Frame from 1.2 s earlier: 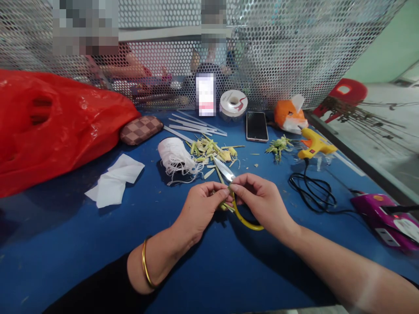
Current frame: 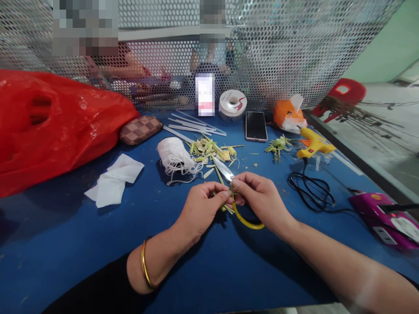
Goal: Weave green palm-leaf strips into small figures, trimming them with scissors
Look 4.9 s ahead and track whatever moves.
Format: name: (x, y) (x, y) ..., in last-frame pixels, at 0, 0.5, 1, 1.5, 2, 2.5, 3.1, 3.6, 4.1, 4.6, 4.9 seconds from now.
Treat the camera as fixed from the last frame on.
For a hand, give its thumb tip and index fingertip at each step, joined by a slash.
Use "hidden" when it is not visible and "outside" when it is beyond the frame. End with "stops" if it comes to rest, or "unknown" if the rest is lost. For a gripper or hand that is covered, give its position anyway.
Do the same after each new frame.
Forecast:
right hand: (230, 181)/(234, 191) (229, 184)/(234, 195) (232, 185)/(235, 192) (231, 185)/(233, 193) (232, 188)/(234, 196) (232, 182)/(235, 196) (232, 182)/(236, 200) (228, 186)/(233, 193) (234, 177)/(234, 186) stops

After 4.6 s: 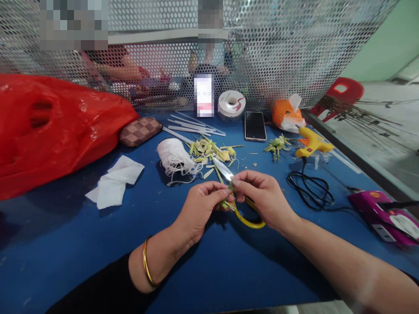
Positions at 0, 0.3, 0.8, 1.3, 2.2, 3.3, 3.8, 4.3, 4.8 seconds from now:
small woven green palm-leaf figure: (229, 194) (228, 198) (227, 200) (224, 194) (230, 198) (228, 196) (227, 194) (228, 203) (233, 202)
left hand: (234, 190)/(233, 191) (235, 189)/(231, 192) (226, 190)/(230, 196) (225, 185)/(225, 191) (232, 192)/(230, 194) (230, 187)/(230, 192) (229, 185)/(227, 189) (235, 191)/(234, 197) (243, 198)/(234, 195)
right hand: (232, 181)/(234, 186) (231, 184)/(233, 189) (229, 187)/(232, 191) (229, 185)/(232, 189) (229, 186)/(234, 190) (229, 182)/(234, 193) (228, 184)/(232, 191) (228, 187)/(238, 205) (232, 184)/(245, 203)

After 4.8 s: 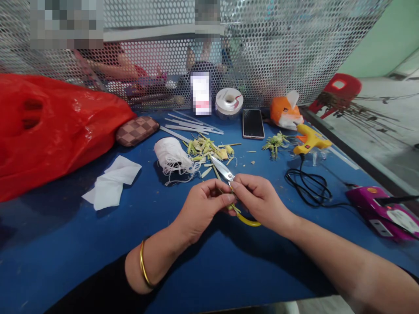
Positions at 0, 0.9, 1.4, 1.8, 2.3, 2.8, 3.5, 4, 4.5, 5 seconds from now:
small woven green palm-leaf figure: (230, 201) (226, 192) (226, 193) (224, 188) (221, 187) (226, 183) (218, 180) stops
left hand: (241, 196)/(231, 194) (237, 197)/(232, 194) (238, 196)/(233, 196) (234, 188)/(231, 189) (229, 181)/(225, 187) (224, 178)/(221, 181) (212, 166)/(218, 178) (227, 181)/(219, 185) (227, 183)/(220, 186) (220, 176)/(217, 180)
right hand: (229, 183)/(243, 201) (230, 180)/(241, 197) (231, 182)/(243, 198) (231, 177)/(238, 195) (247, 163)/(237, 186) (239, 166)/(240, 183) (227, 184)/(231, 194) (226, 186)/(232, 198) (226, 186)/(233, 197) (226, 185)/(230, 194)

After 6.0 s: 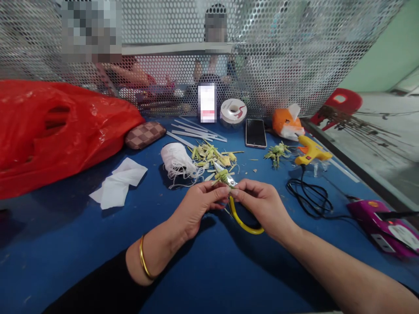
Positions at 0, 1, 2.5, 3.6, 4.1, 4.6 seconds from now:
small woven green palm-leaf figure: (223, 178) (219, 179) (224, 185) (221, 183) (221, 182) (232, 193)
left hand: (232, 188)/(229, 188) (234, 191)/(225, 191) (236, 188)/(231, 198) (235, 193)/(224, 197) (235, 192)/(225, 196) (238, 210)/(232, 213)
right hand: (230, 191)/(234, 199) (228, 195)/(233, 199) (232, 198)/(233, 201) (232, 194)/(233, 203) (233, 191)/(235, 202) (229, 193)/(231, 190)

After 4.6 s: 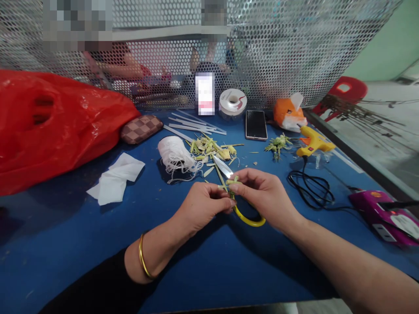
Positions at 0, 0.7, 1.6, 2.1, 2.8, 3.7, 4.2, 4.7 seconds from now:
small woven green palm-leaf figure: (231, 187) (231, 190) (233, 186) (233, 186) (233, 186) (234, 186) (229, 186) (226, 176)
left hand: (237, 203)/(231, 207) (236, 208)/(228, 211) (235, 204)/(231, 206) (233, 201)/(231, 202) (235, 203)/(229, 196) (232, 182)/(232, 185) (228, 179)/(226, 183) (221, 171)/(222, 176)
right hand: (228, 186)/(230, 184) (227, 186)/(231, 187) (227, 187)/(232, 185) (228, 186)/(232, 184) (230, 185)/(233, 184) (232, 179)/(233, 181) (232, 176)/(231, 180) (227, 184)/(232, 187)

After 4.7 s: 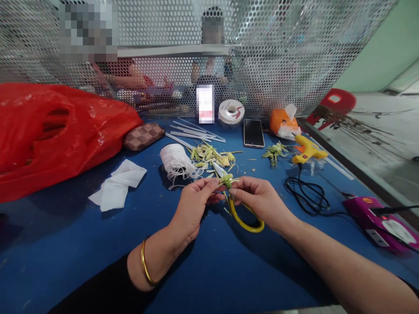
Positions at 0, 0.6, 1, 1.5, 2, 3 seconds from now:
small woven green palm-leaf figure: (227, 182) (274, 150) (273, 153) stops
left hand: (222, 178)/(223, 183) (228, 189)/(228, 189) (228, 191)/(228, 190) (234, 206)/(236, 203) (233, 207)/(236, 205) (199, 180)/(199, 178)
right hand: (227, 190)/(232, 193) (265, 154)/(272, 155) (242, 171)/(241, 171) (237, 178)/(234, 180) (234, 182)/(232, 183) (233, 191)/(230, 188)

